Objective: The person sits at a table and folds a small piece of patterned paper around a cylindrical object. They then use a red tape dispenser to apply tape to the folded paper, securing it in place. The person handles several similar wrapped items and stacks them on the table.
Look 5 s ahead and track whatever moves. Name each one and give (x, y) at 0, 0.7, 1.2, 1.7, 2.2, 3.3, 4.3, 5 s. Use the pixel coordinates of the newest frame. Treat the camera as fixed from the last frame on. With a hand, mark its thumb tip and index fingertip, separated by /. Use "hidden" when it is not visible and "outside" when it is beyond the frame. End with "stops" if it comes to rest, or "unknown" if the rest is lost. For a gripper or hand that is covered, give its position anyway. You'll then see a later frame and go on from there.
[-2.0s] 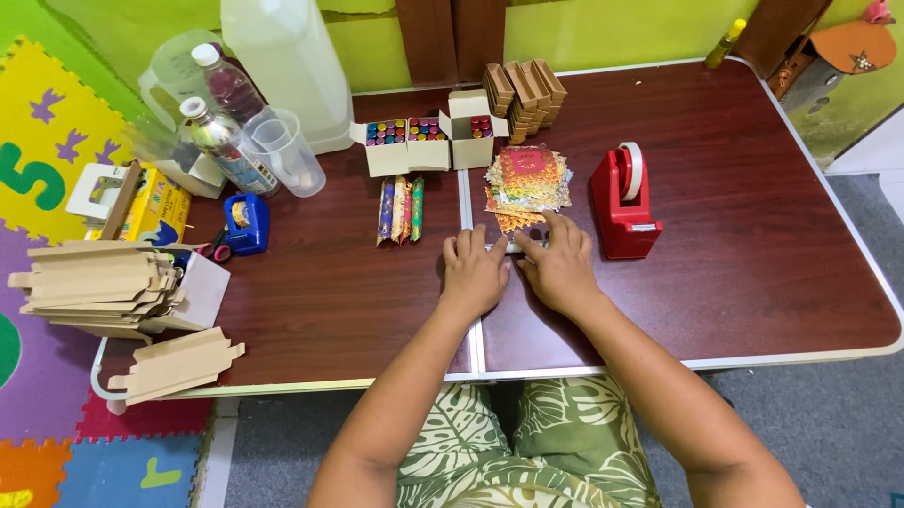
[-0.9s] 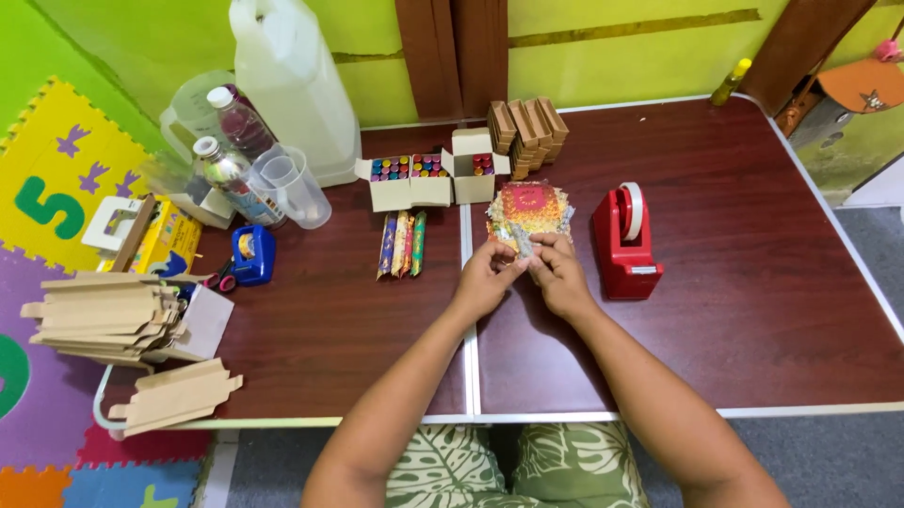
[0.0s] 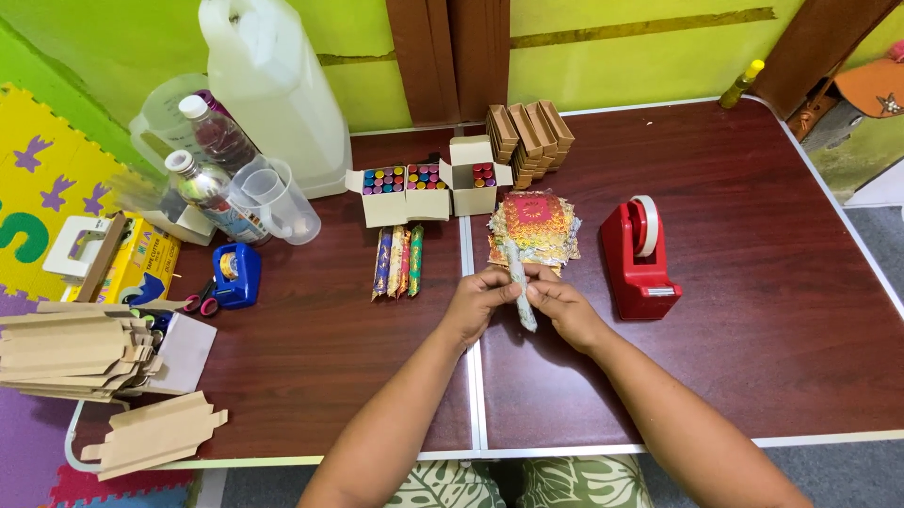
left hand: (523, 286)/(518, 290) (515, 281)/(512, 287) (521, 285)/(512, 280) (515, 277)/(509, 277) (513, 276)/(512, 272) (517, 277)/(510, 276) (517, 279)/(513, 281) (513, 278)/(498, 264)
right hand: (527, 288)/(513, 300) (524, 287)/(525, 306) (516, 301)/(525, 278) (517, 296)/(520, 283) (519, 298)/(521, 285) (516, 296)/(512, 283) (515, 307)/(509, 298) (516, 304)/(515, 297)

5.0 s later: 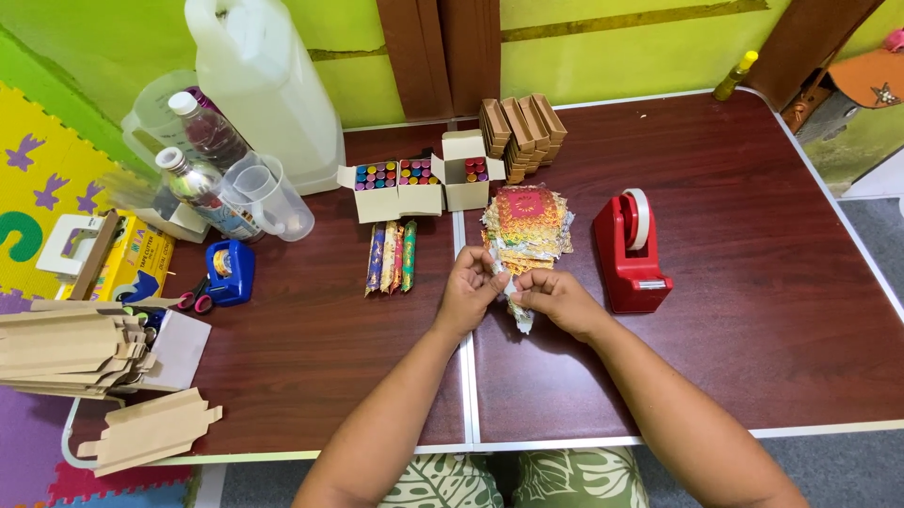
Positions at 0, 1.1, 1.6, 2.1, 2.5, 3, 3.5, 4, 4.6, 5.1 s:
left hand: (507, 272)/(492, 259) (491, 259)/(486, 243) (507, 277)/(511, 280) (512, 283)/(520, 275) (509, 282)/(514, 271) stops
right hand: (510, 298)/(509, 292) (510, 305)/(511, 291) (519, 292)/(513, 281) (546, 279)/(538, 269) (665, 251)/(662, 271) (651, 273)/(649, 273) (669, 288)/(667, 292) (654, 319)/(655, 323) (647, 328)/(648, 335) (546, 303)/(554, 285)

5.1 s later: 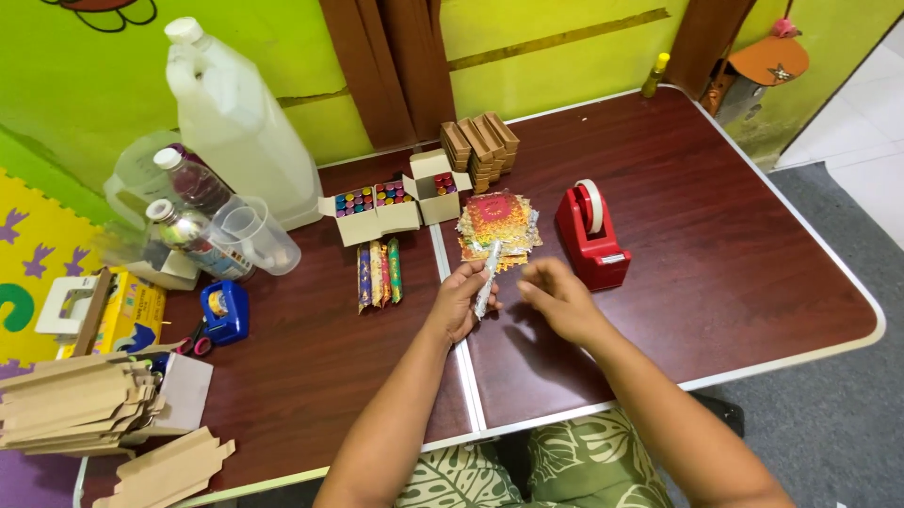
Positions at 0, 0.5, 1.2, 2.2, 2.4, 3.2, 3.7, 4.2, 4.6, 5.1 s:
tube wrapped in pale patterned paper: (487, 278) (481, 263) (480, 250) (484, 250) (485, 251) (482, 256) (477, 261) stops
left hand: (488, 274)/(489, 264) (478, 263)/(482, 250) (474, 258)/(473, 247) (476, 257)/(477, 246) (476, 259)/(477, 248) (476, 256)/(478, 249) stops
right hand: (522, 287)/(526, 270) (481, 260)/(503, 230) (490, 256)/(493, 270) (486, 262)/(498, 270) (485, 261)/(498, 270) (482, 264)/(497, 270) (481, 267)/(494, 270) (482, 272)/(489, 273) (485, 268)/(490, 259) (492, 258)/(490, 259)

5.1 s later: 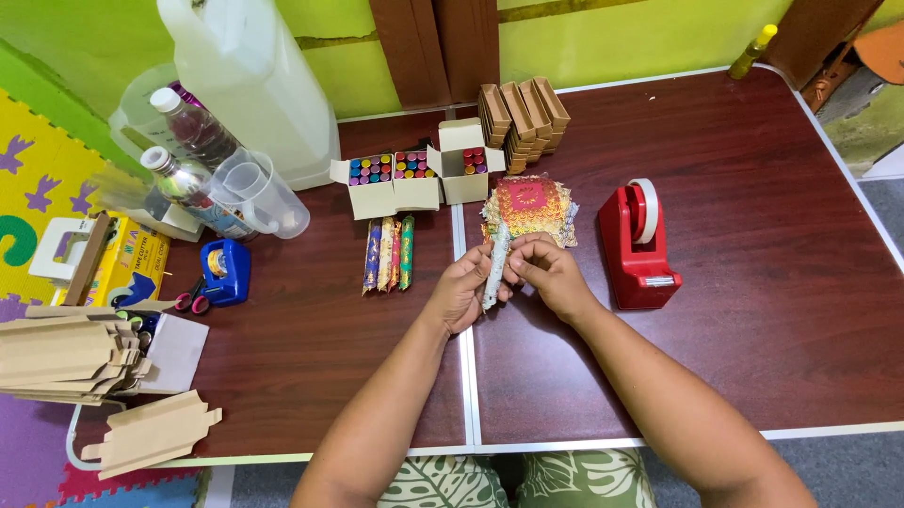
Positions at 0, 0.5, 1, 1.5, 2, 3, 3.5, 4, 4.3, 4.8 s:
left hand: (488, 257)/(498, 249) (496, 259)/(497, 250) (495, 261)/(495, 252) (496, 263)/(497, 248) (496, 263)/(498, 246) (502, 265)/(497, 246) stops
right hand: (512, 262)/(510, 261) (511, 261)/(513, 261) (524, 249)/(523, 236) (521, 256)/(523, 239) (524, 253)/(527, 238) (521, 253)/(524, 251) (521, 254)/(523, 245) (516, 259)/(521, 248) stops

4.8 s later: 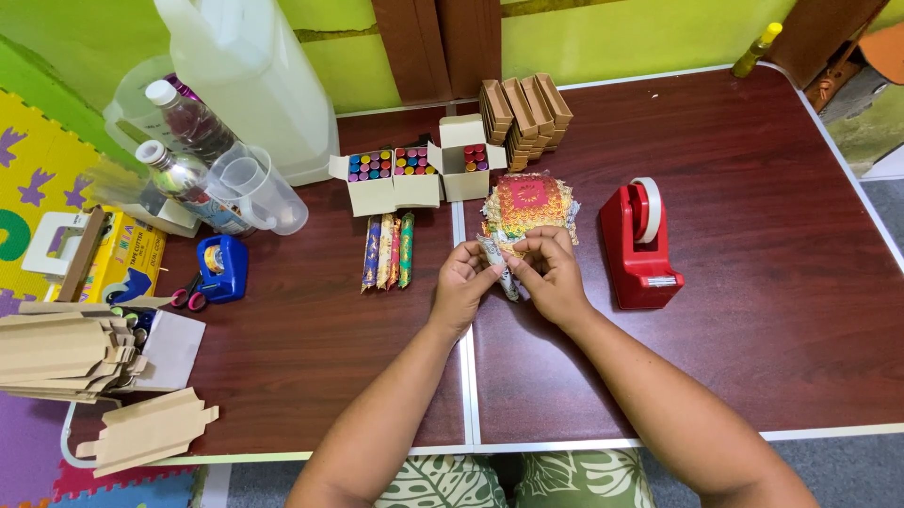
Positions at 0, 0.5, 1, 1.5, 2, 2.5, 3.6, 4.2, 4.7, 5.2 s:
tube wrapped in pale patterned paper: (499, 265) (499, 267) (499, 266) (496, 266) (499, 266) (503, 268) (487, 258) (485, 264) (484, 256) (477, 254)
left hand: (502, 267)/(491, 246) (503, 267)/(492, 246) (503, 267)/(493, 246) (500, 264)/(489, 244) (501, 265)/(491, 244) (505, 268)/(503, 246) (490, 255)/(482, 232) (487, 258)/(477, 227) (477, 243)/(479, 230) (470, 240)/(472, 235)
right hand: (510, 259)/(516, 246) (513, 257)/(518, 250) (513, 258)/(517, 254) (535, 246)/(524, 236) (519, 251)/(520, 253) (514, 256)/(517, 261) (496, 279)/(511, 267) (487, 297)/(503, 271) (494, 280)/(501, 282) (498, 277)/(497, 257)

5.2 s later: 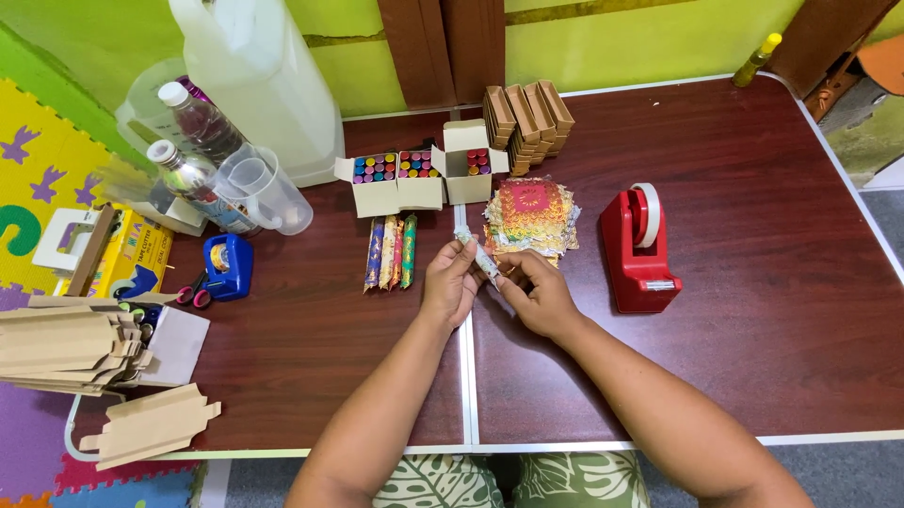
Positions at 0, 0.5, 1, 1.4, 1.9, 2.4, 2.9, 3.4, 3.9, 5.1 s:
tube wrapped in pale patterned paper: (479, 255) (481, 257) (480, 255) (481, 256) (482, 255) (487, 258) (498, 269) (498, 250) (408, 233) (403, 230)
left hand: (472, 242)/(474, 237) (476, 245)/(477, 239) (480, 244)/(479, 238) (479, 246)/(478, 237) (479, 246)/(477, 237) (484, 250)/(476, 234) (518, 274)/(504, 260) (507, 268)/(498, 257) (416, 251)/(404, 243) (408, 252)/(392, 248)
right hand: (499, 279)/(499, 259) (497, 276)/(493, 265) (499, 276)/(495, 267) (499, 276)/(495, 267) (500, 277)/(496, 266) (506, 280)/(497, 255) (507, 271)/(502, 257) (514, 270)/(515, 239) (497, 277)/(500, 243) (495, 283)/(489, 268)

